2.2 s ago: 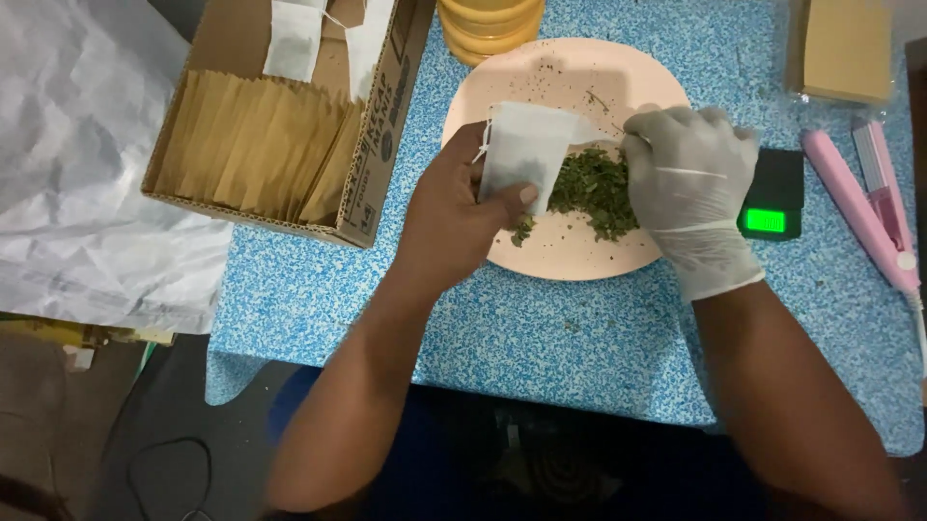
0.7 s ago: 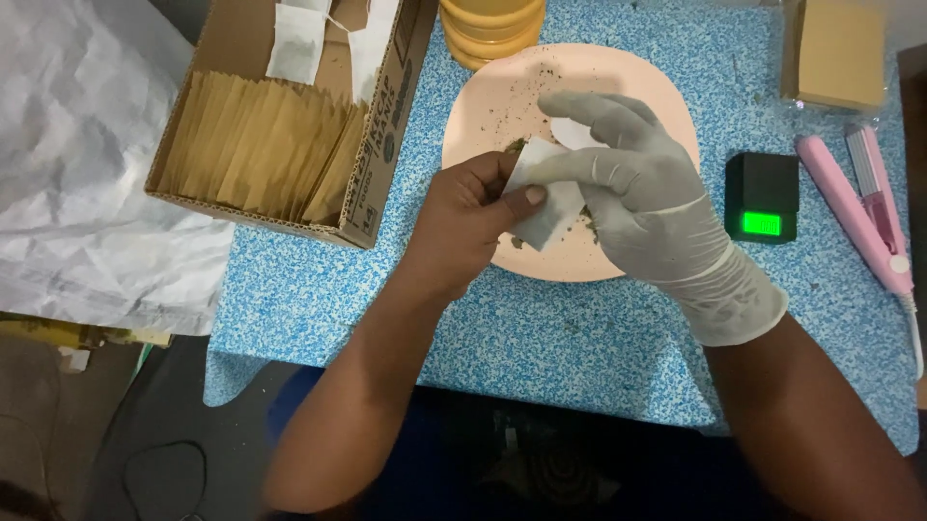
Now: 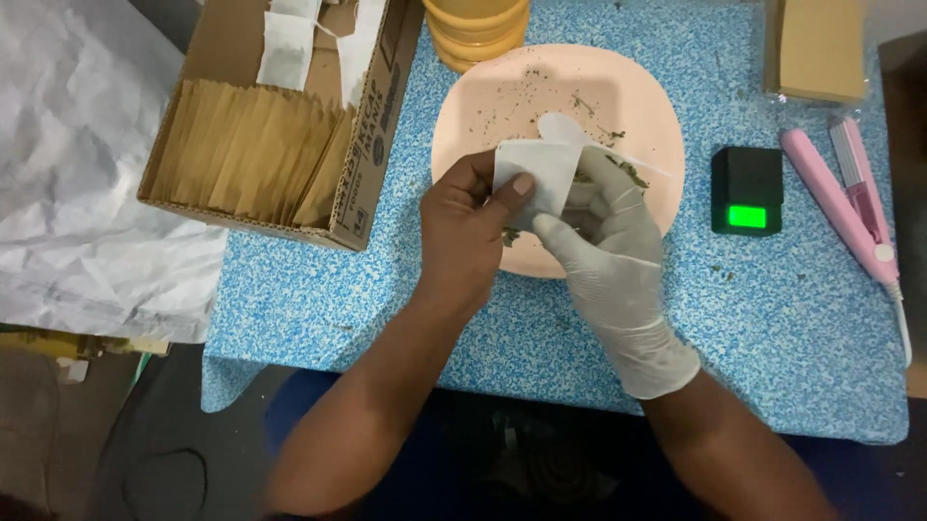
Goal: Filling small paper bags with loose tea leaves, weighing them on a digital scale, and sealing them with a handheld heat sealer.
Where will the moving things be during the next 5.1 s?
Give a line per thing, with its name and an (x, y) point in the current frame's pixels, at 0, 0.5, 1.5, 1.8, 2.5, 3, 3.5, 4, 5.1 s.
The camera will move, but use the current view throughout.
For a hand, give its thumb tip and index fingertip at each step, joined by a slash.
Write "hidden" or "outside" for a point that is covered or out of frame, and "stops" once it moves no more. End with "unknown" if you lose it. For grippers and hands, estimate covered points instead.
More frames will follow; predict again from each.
white paper tea bag: (537, 179) (539, 177) (826, 148) (797, 155) (779, 165) stops
left hand: (528, 181)/(520, 157) (536, 190)/(517, 139) (518, 181)/(512, 135) (525, 188)/(514, 141) stops
right hand: (540, 223)/(580, 152) (551, 219)/(586, 153) (831, 176)/(883, 137) (792, 182)/(859, 133) (821, 150)/(862, 139) (906, 170)/(918, 151) (906, 171)/(920, 148) (903, 171)/(918, 151) (888, 174)/(905, 151)

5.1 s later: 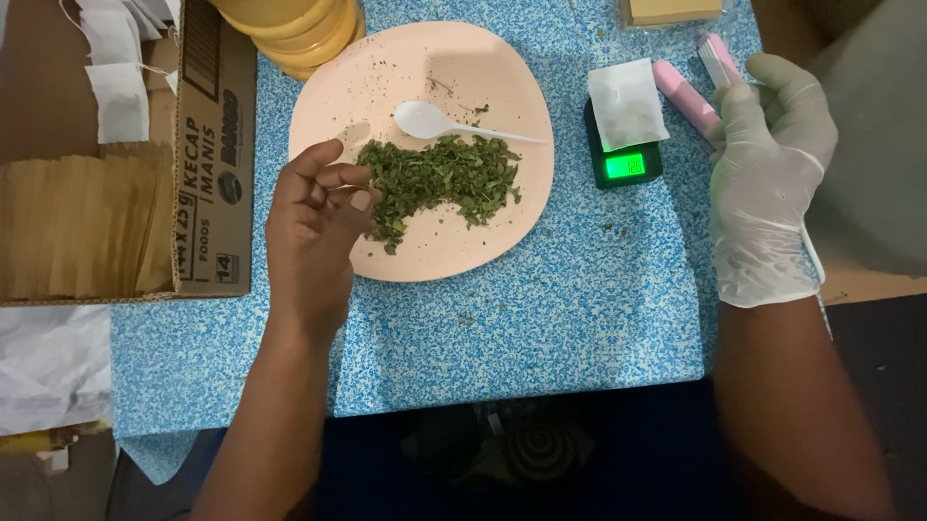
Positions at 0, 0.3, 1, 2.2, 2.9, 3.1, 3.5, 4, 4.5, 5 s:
white paper tea bag: (627, 104) (627, 104) (627, 104) (625, 106) (475, 191) (450, 204) (447, 203) (444, 209) (407, 209) (408, 207)
left hand: (364, 195)/(339, 150) (364, 196)/(340, 150) (364, 195)/(339, 150) (361, 194)/(338, 150) (460, 237)/(453, 179) (463, 248)/(455, 189) (463, 247)/(451, 208) (457, 242)/(422, 179) (397, 213)/(399, 209) (395, 207)/(401, 200)
right hand: (734, 90)/(746, 60) (736, 87)/(747, 61) (732, 89)/(739, 62) (668, 122)/(667, 93) (538, 224)/(552, 170) (520, 230)/(529, 179) (482, 245)/(477, 225) (470, 271)/(478, 231) (637, 140)/(640, 75) (709, 140)/(728, 104)

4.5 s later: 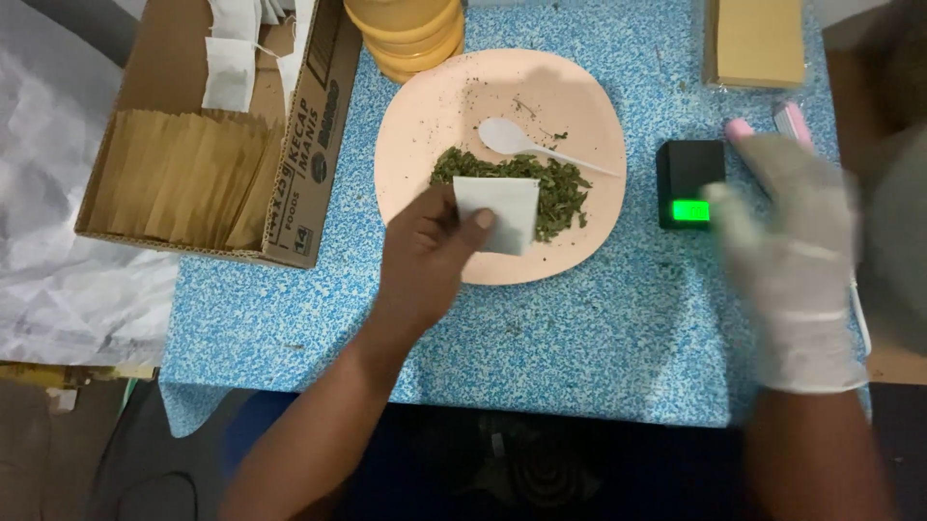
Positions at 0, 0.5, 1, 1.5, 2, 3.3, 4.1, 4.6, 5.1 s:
white paper tea bag: (497, 214) (493, 213) (498, 219) (525, 231) (529, 264) (519, 241) (504, 242) stops
pink handheld heat sealer: (775, 130) (785, 171) (820, 154) (613, 238) (585, 246) (581, 242) (572, 251) stops
left hand: (486, 217)/(484, 213) (485, 210)/(490, 205) (497, 216)/(506, 204) (517, 238)/(527, 222) (525, 244)/(537, 230) (518, 247)/(524, 213) (505, 248)/(511, 228) (510, 253)/(511, 239) (512, 256)/(511, 243)
right hand: (717, 188)/(733, 129) (777, 200)/(799, 170) (809, 192)/(821, 167) (602, 279)/(623, 198) (591, 280)/(604, 214) (593, 265)/(605, 223) (583, 274)/(598, 234) stops

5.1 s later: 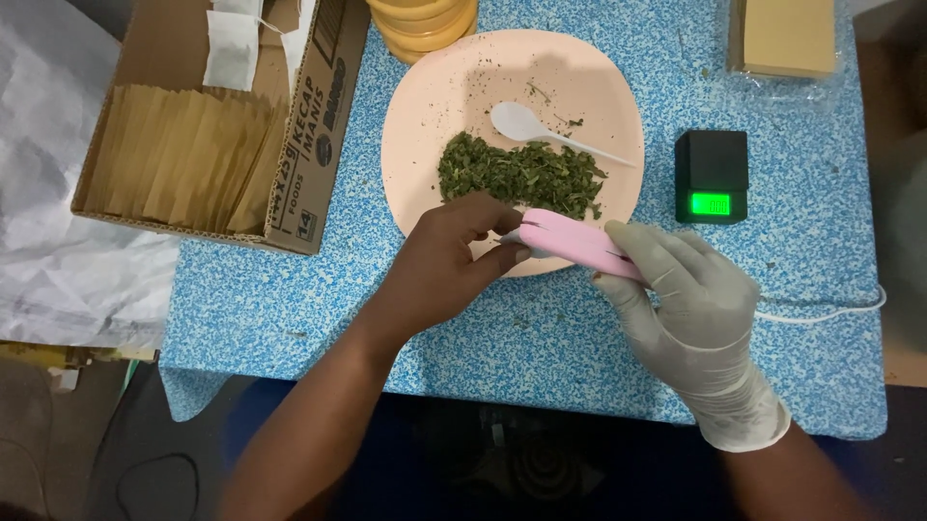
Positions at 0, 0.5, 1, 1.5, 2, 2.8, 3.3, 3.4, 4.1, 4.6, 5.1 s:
white paper tea bag: (517, 240) (517, 241) (517, 242) (517, 242) (515, 243) (516, 244) (530, 235) (532, 233) (532, 189) (519, 200) (516, 215)
pink handheld heat sealer: (588, 245) (588, 245) (588, 245) (587, 247) (586, 248) (586, 247) (591, 232) (590, 228) (593, 178) (570, 189) (563, 200)
left hand: (525, 248)/(524, 234) (526, 250)/(525, 235) (528, 252)/(525, 239) (528, 252)/(522, 241) (528, 253)/(527, 238) (530, 254)/(528, 238) (523, 242)/(524, 222) (524, 240)/(528, 220) (505, 197)/(505, 185) (495, 198)/(499, 167) (510, 208)/(518, 179)
right hand: (600, 269)/(616, 229) (600, 267)/(616, 230) (598, 269)/(614, 231) (597, 267)/(615, 230) (594, 269)/(614, 230) (597, 269)/(613, 230) (599, 254)/(616, 216) (597, 250)/(615, 213) (608, 199)/(618, 161) (582, 206)/(590, 172) (572, 217)/(586, 181)

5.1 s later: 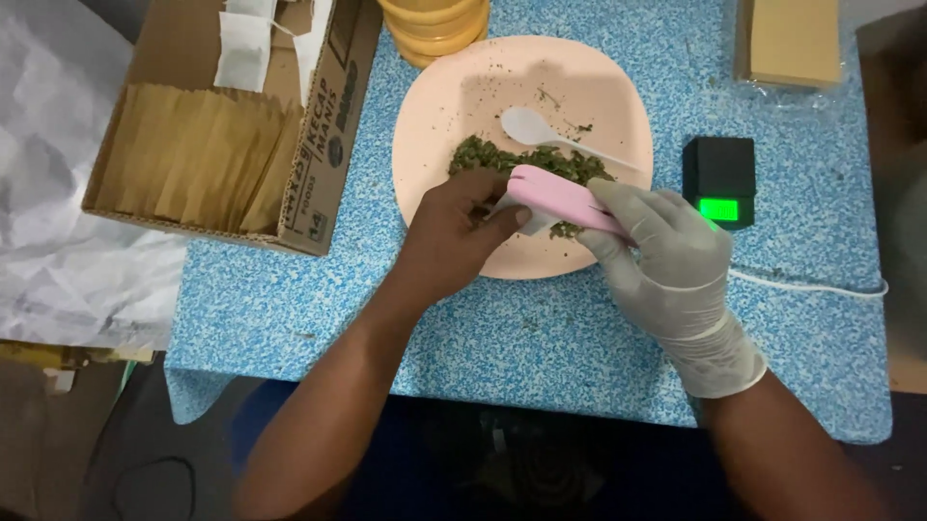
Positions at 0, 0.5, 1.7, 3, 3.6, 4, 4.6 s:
white paper tea bag: (529, 219) (532, 220) (532, 224) (532, 225) (532, 225) (533, 212) (521, 238)
pink handheld heat sealer: (577, 204) (578, 204) (577, 205) (579, 206) (579, 207) (604, 192) (856, 146)
left hand: (523, 211)/(531, 184) (527, 207)/(537, 189) (525, 209)/(529, 210) (524, 212)/(527, 209) (523, 213)/(532, 202) (523, 210)/(515, 218) (501, 236)/(479, 255)
right hand: (585, 221)/(599, 186) (586, 221)/(598, 188) (585, 225)/(597, 190) (582, 224)/(595, 190) (583, 226)/(595, 190) (602, 222)/(619, 163) (816, 169)/(831, 168)

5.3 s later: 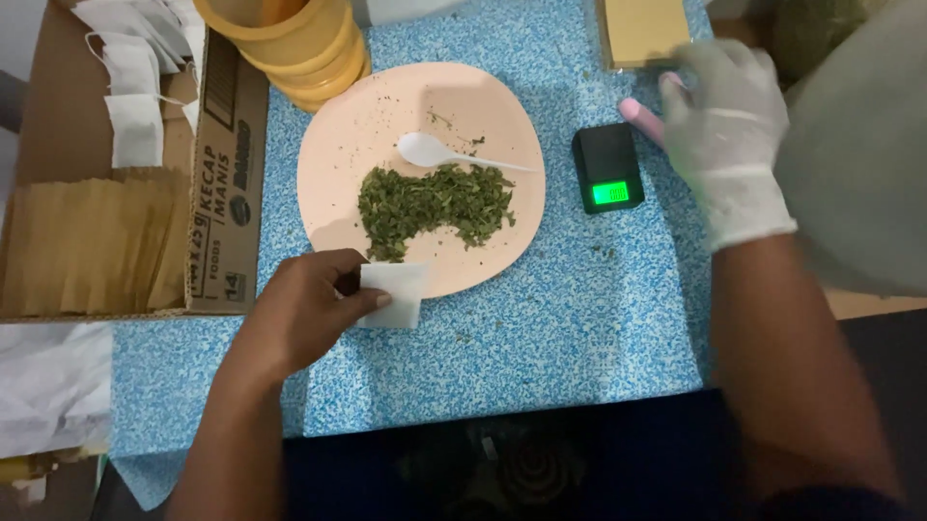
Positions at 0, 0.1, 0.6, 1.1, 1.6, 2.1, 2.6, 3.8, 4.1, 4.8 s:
white paper tea bag: (392, 295) (383, 294) (376, 295) (377, 306) stops
brown paper pouch: hidden hidden (644, 25) outside (434, 114) (382, 132) (396, 156) (377, 170) (375, 179) (371, 183)
left hand: (383, 296)/(351, 309) (375, 295)/(365, 297) (379, 296)/(352, 236) (330, 237)/(317, 209) (353, 199)/(340, 166) (376, 211)/(376, 180) (373, 215)/(386, 189) (361, 205)/(368, 198) (365, 201)/(375, 190) (372, 212)/(376, 201)
right hand: (648, 85)/(674, 63) (633, 89)/(658, 43) (626, 94)/(645, 63) (685, 47)/(682, 14) (534, 109)/(539, 73) (422, 203)/(414, 166) (422, 213)/(421, 173) (390, 228)/(389, 192) stops

